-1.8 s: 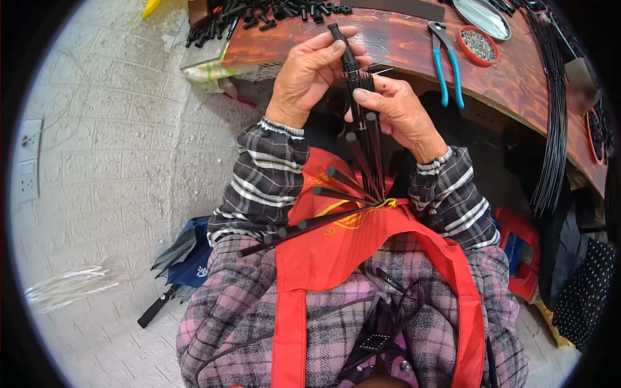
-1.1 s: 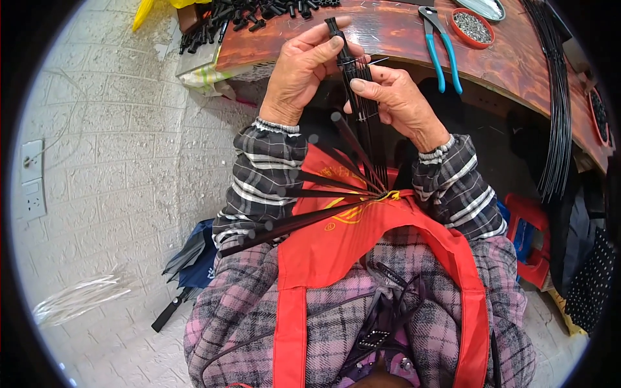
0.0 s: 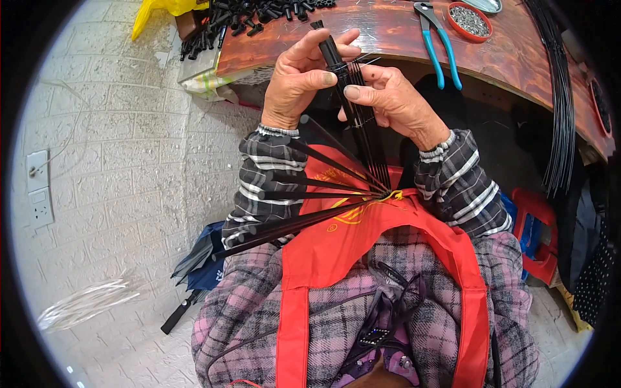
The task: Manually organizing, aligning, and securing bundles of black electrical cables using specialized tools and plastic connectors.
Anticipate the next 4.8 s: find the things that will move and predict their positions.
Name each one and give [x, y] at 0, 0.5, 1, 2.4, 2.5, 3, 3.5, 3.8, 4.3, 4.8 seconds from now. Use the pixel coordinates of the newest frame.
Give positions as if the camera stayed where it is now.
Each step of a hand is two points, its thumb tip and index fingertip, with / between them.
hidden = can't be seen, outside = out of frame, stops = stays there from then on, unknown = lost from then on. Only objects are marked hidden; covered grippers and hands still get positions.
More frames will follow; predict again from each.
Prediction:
black umbrella rib bundle with plastic hub: [358, 112] [357, 111] [353, 101] [338, 98] [339, 99] [338, 99] [340, 100] [337, 101] [336, 100] [333, 96]
left hand: [341, 89]/[336, 35] [341, 95]/[325, 38] [377, 167]/[371, 98] [322, 63]/[317, 53] [321, 63]/[317, 54] [322, 64]/[318, 55] [320, 67]/[320, 58] [320, 67]/[317, 59] [321, 56]/[322, 56] [312, 48]/[314, 45]
right hand: [358, 92]/[346, 86] [358, 95]/[343, 87] [355, 88]/[352, 86] [344, 85]/[368, 104] [343, 85]/[367, 104] [346, 83]/[367, 104] [347, 81]/[363, 105] [344, 82]/[360, 106] [339, 78]/[352, 100] [331, 69]/[341, 82]

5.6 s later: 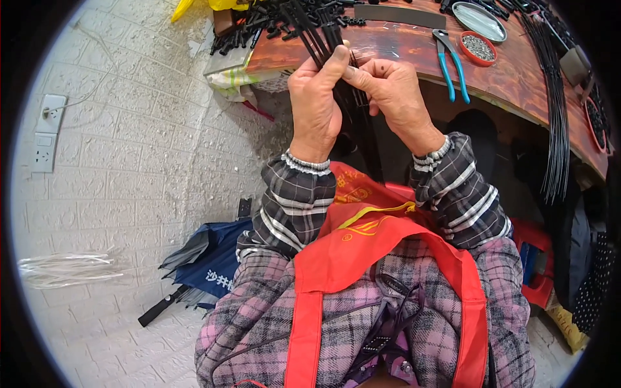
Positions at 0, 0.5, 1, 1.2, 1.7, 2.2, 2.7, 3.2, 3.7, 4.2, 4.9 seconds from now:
left hand: [341, 54]/[349, 52] [336, 42]/[347, 43] [340, 59]/[346, 57] [337, 60]/[345, 59] [340, 61]/[348, 62] [340, 61]/[351, 63] [345, 61]/[351, 62] [340, 63]/[352, 62] [343, 63]/[353, 63] [328, 60]/[349, 64] [328, 59]/[352, 64]
right hand: [353, 75]/[361, 90] [355, 67]/[369, 82] [352, 82]/[358, 88] [354, 81]/[359, 90] [357, 80]/[366, 98] [361, 80]/[368, 96] [362, 82]/[371, 97] [363, 83]/[369, 96] [365, 83]/[368, 97] [357, 82]/[364, 97] [357, 83]/[370, 102]

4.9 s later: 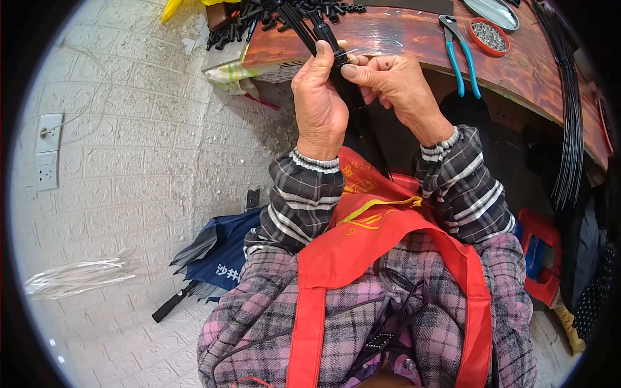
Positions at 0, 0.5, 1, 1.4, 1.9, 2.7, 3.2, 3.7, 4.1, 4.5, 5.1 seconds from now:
left hand: [323, 49]/[349, 52] [323, 53]/[348, 56] [324, 62]/[351, 64] [321, 59]/[346, 58] [326, 61]/[352, 63] [318, 62]/[351, 62] [318, 61]/[351, 63] [326, 67]/[363, 70] [322, 77]/[358, 65] [326, 68]/[355, 52] [323, 70]/[361, 57]
right hand: [355, 74]/[371, 93] [357, 75]/[368, 77] [356, 83]/[369, 84] [356, 83]/[358, 76] [358, 82]/[363, 78] [353, 89]/[366, 88] [357, 82]/[364, 79] [363, 88]/[357, 84] [363, 96]/[357, 95] [362, 95]/[362, 81] [366, 80]/[373, 94]

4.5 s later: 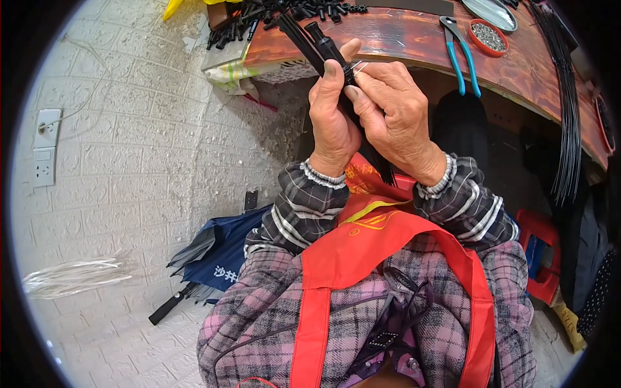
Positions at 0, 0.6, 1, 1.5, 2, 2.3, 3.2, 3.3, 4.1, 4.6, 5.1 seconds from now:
black umbrella rib bundle with plastic hub: [347, 103] [346, 100] [343, 102] [349, 96] [333, 92] [341, 89] [363, 92] [364, 92] [377, 103] [386, 105] [384, 106]
blue-handled pliers: [457, 48] [457, 48] [457, 48] [457, 48] [451, 51] [446, 57] [418, 80] [420, 75] [439, 113] [446, 120] [445, 114]
left hand: [330, 67]/[357, 52] [327, 68]/[364, 57] [324, 69]/[360, 61] [302, 75]/[372, 65] [290, 73]/[363, 64] [300, 65]/[368, 59] [321, 64]/[394, 70] [322, 64]/[394, 70] [410, 96]/[408, 76] [421, 100]/[418, 84] [419, 100]/[416, 83]
right hand: [365, 94]/[365, 80] [370, 79]/[376, 93] [371, 84]/[372, 85] [397, 91]/[407, 79] [475, 89]/[472, 71] [466, 85]/[464, 70] [438, 89]/[426, 59] [444, 80]/[438, 57] [458, 155]/[452, 138] [464, 168]/[459, 162] [472, 170]/[468, 151]

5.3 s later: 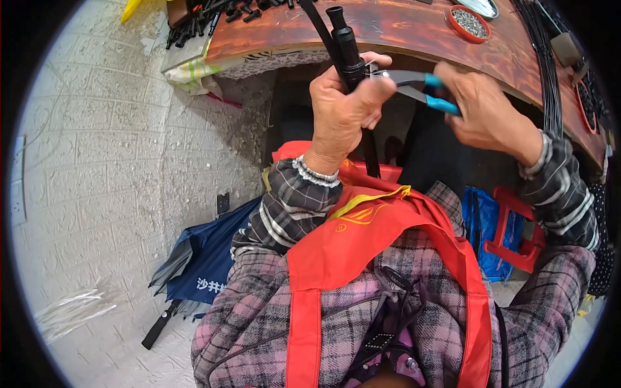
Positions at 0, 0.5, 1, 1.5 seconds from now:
blue-handled pliers: [427, 90] [417, 83] [409, 98] [424, 72]
left hand: [394, 89]/[394, 75] [305, 54]/[389, 75] [301, 55]/[387, 76] [311, 49]/[393, 71]
right hand: [453, 124]/[454, 110] [450, 110]/[424, 67] [428, 113]/[435, 103] [458, 83]/[463, 75]

